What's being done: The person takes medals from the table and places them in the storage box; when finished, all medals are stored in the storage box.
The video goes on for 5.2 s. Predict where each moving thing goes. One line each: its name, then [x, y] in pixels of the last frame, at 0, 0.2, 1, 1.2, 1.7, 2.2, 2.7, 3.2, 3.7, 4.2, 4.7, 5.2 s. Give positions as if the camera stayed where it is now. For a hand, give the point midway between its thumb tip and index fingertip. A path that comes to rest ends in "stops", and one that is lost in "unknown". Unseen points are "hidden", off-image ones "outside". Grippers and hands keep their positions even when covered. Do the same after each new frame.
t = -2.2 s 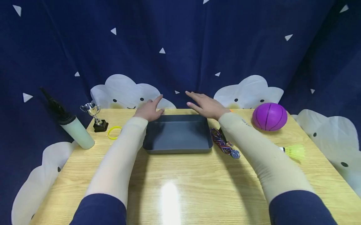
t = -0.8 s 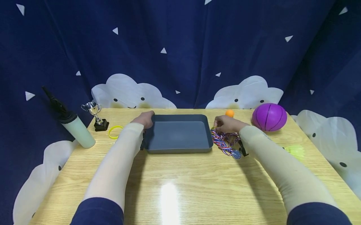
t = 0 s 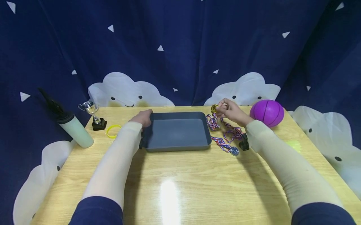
gold medal with striped ribbon: [213, 116] [215, 112] [170, 117] [158, 126] [156, 132] stops
silver medal with striped ribbon: [215, 126] [215, 126] [215, 126] [215, 126] [215, 126] [215, 126] [215, 126] [215, 126] [217, 111] [185, 112] [170, 130] [167, 130]
right hand: [219, 108] [220, 105] [173, 107] [161, 117] [159, 127] [166, 118] [217, 116] [221, 128] [221, 107] [190, 100] [173, 123] [172, 124]

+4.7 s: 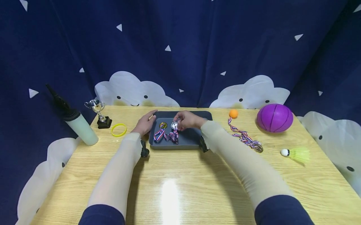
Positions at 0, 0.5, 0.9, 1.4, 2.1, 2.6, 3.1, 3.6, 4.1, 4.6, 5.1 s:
bronze medal with striped ribbon: [251, 143] [251, 143] [251, 143] [249, 143] [247, 142] [248, 143] [241, 128] [211, 113] [185, 129] [181, 133] [180, 133]
right hand: [178, 124] [176, 125] [175, 125] [199, 116] [257, 144] [259, 148] [253, 125] [222, 105] [188, 121] [184, 127] [182, 126]

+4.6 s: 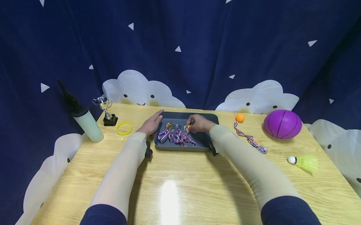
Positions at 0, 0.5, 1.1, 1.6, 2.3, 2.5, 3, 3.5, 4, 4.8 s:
silver medal with striped ribbon: [252, 141] [252, 141] [252, 141] [252, 141] [253, 143] [253, 144] [255, 119] [211, 115] [199, 130] [194, 134]
right hand: [190, 128] [188, 127] [208, 119] [251, 137] [262, 148] [260, 145] [259, 112] [214, 105] [200, 123] [197, 128]

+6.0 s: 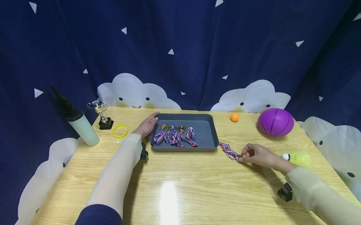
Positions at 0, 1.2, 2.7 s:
silver medal with wide striped ribbon: [232, 154] [225, 118] [200, 136]
right hand: [242, 158] [231, 109] [204, 129]

